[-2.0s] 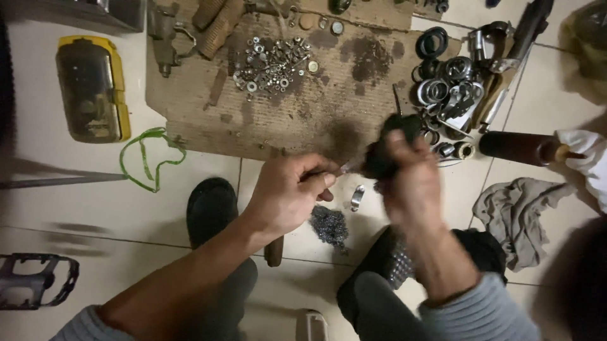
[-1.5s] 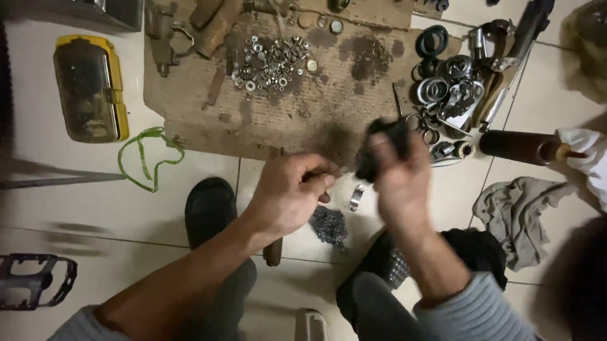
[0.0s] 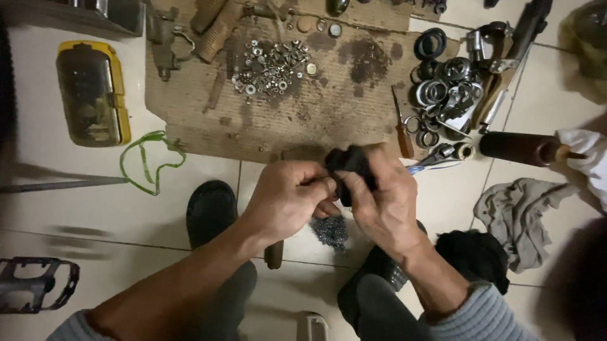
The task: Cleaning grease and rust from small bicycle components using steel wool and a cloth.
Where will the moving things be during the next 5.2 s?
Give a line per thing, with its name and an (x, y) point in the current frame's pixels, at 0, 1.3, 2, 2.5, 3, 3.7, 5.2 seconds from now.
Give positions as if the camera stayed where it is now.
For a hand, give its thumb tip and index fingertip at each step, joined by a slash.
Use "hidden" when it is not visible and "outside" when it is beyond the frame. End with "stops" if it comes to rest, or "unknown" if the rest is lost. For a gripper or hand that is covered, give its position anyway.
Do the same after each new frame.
small dark rag: (349, 169) (362, 194) (367, 182) (364, 192) (383, 161) (393, 145) (398, 176)
thin rusty metal strip: hidden (339, 180) (338, 172) (338, 167) (336, 163) (331, 182) (339, 177)
left hand: (328, 184)/(334, 189) (333, 188)/(342, 189) (340, 182)/(346, 188) (350, 174)/(345, 160) (339, 172)/(342, 165) (336, 190)/(338, 194) (324, 187)/(337, 187)
right hand: (333, 170)/(341, 163) (362, 170)/(358, 192) (367, 158)/(364, 167) (359, 171)/(355, 185) (386, 148)/(386, 128) (394, 131)/(390, 122) (403, 145)/(399, 147)

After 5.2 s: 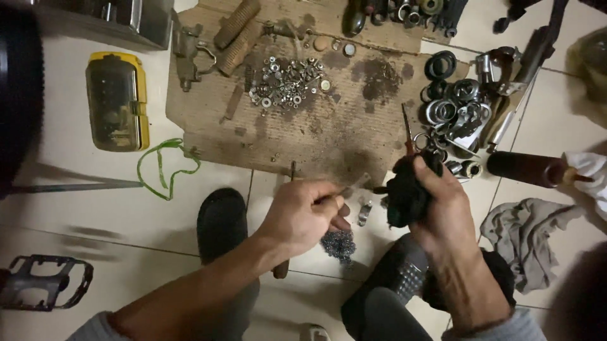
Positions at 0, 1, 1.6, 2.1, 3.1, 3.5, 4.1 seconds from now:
small dark rag: (410, 189) (380, 190) (368, 207) (393, 190) (381, 205) (405, 186) (376, 203)
left hand: (337, 198)/(349, 197) (328, 199)/(343, 198) (342, 204)/(353, 198) (336, 198)/(348, 193) (340, 206)/(356, 197) (348, 200)/(358, 184) (352, 189)/(356, 181)
right hand: (416, 160)/(411, 162) (372, 173)/(380, 160) (359, 196)/(360, 183) (388, 176)/(391, 166) (370, 205)/(380, 181) (409, 173)/(417, 157) (351, 204)/(365, 178)

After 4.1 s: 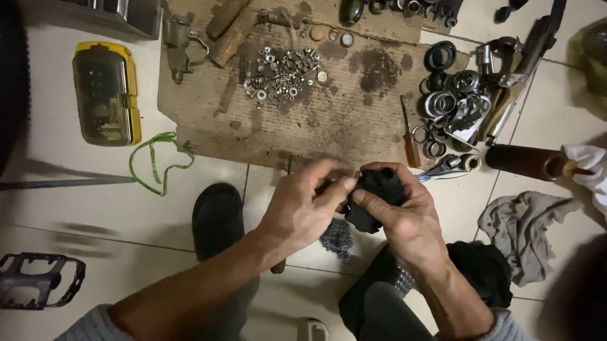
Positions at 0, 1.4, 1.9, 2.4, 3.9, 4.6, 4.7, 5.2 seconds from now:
small dark rag: (374, 197) (368, 187) (398, 176) (375, 185) (373, 188) (363, 212) (361, 214) (362, 210)
thin rusty metal strip: (352, 176) (335, 171) hidden hidden hidden (317, 207) (319, 210) (312, 211)
shiny curved metal clamp: (362, 210) (362, 210) (362, 210) (362, 210) (362, 210) (354, 212) stops
left hand: (349, 184)/(353, 175) (334, 175)/(331, 173) (335, 174)/(339, 178) (337, 173)/(343, 182) (346, 195)/(350, 179) (313, 212)/(313, 209) (311, 213)/(313, 212) (297, 220)/(300, 224)
right hand: (348, 199)/(362, 172) (359, 195)/(358, 170) (403, 154)/(410, 153) (354, 174)/(361, 162) (342, 187)/(350, 168) (347, 226)/(369, 215) (358, 236)/(369, 216) (355, 220)/(365, 191)

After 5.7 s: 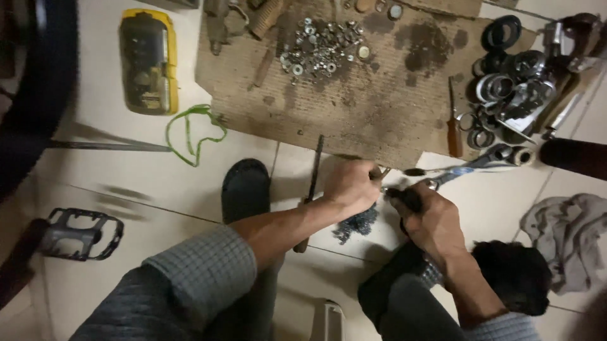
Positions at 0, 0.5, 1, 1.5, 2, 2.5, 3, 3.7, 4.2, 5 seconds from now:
small dark rag: (408, 202) (468, 212) (463, 208) (460, 201) (504, 167) (441, 210) hidden hidden hidden hidden
large black cloth: (512, 275) (512, 275) (512, 275) (512, 275) (512, 275) (512, 275) (502, 275) outside outside hidden
thin rusty metal strip: (381, 174) (369, 190) (366, 190) (362, 190) stops
shiny curved metal clamp: (388, 191) (401, 191) (408, 187) (401, 191) (366, 189) (364, 188) (385, 209) outside hidden hidden
left hand: (378, 179)/(378, 181) (382, 194)/(379, 183) (398, 192)/(394, 190) (388, 200)/(385, 193) (369, 201)/(365, 190) (367, 200)/(359, 188) (388, 227)/(382, 205) outside unknown
right hand: (391, 206)/(404, 199) (442, 198)/(446, 194) (434, 202)/(447, 189) (431, 187)/(443, 179) (460, 150)/(477, 145) (427, 214)/(459, 198) (507, 298)/(524, 301) outside unknown

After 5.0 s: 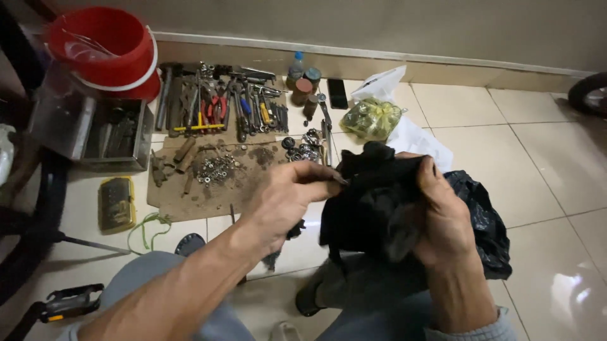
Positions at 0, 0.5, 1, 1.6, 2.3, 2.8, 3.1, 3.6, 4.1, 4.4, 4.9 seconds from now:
large black cloth: (375, 204) (360, 197) (423, 181) (420, 237) (285, 218) (308, 231) (311, 232) (327, 236) (318, 232) (318, 235) (310, 232)
shiny curved metal clamp: (339, 178) (337, 154) (335, 135) (336, 184) hidden hidden hidden (307, 219) (316, 237) (318, 235) (314, 229)
left hand: (342, 190)/(339, 176) (347, 162)/(343, 153) (339, 147)/(341, 140) (333, 206)/(336, 194) (292, 238)/(298, 221) (299, 237)/(303, 229) (304, 237)/(308, 230) (297, 233)/(301, 223) (306, 237)/(312, 238) (310, 245)/(317, 238) (303, 240)/(311, 237)
right hand: (426, 155)/(399, 153) (403, 194)/(399, 191) (474, 144)/(464, 144) (461, 288)/(489, 231) (308, 227)/(313, 215) (315, 223)/(312, 216) (321, 220)/(314, 220) (343, 232)/(336, 230) (339, 221)/(333, 219) (336, 219)/(327, 219) (329, 219)/(319, 226)

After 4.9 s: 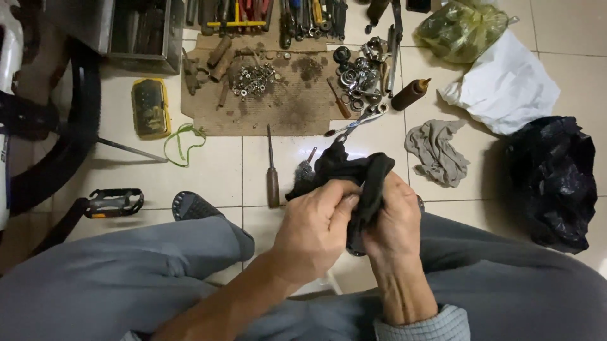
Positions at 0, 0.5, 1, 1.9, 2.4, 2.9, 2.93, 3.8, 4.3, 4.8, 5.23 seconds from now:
large black cloth: (360, 188) (353, 187) (368, 191) (356, 191) (351, 192) (356, 194) (356, 195) (345, 205) (347, 199) (343, 202) (342, 191)
shiny curved metal clamp: (366, 184) (362, 176) (358, 169) (343, 177) (340, 190) (343, 186) (343, 187) (331, 177) (343, 184) (322, 175) hidden
left hand: (350, 196)/(360, 192) (344, 193)/(351, 185) (342, 186)/(347, 182) (338, 175)/(338, 175) (344, 194)/(346, 193) (335, 187)/(338, 188) (335, 188)/(339, 190) (324, 173)/(326, 171) (336, 187)/(341, 182) (340, 187)/(335, 179) (334, 193)/(344, 190)
right hand: (382, 172)/(369, 179) (370, 176)/(360, 172) (367, 193)/(364, 177) (363, 188)/(368, 177) (364, 181)/(361, 181) (368, 180)/(364, 175) (369, 179)/(364, 174) (357, 183)/(354, 176) (361, 179)/(360, 179) (356, 180)/(355, 180) (352, 186)/(355, 172)

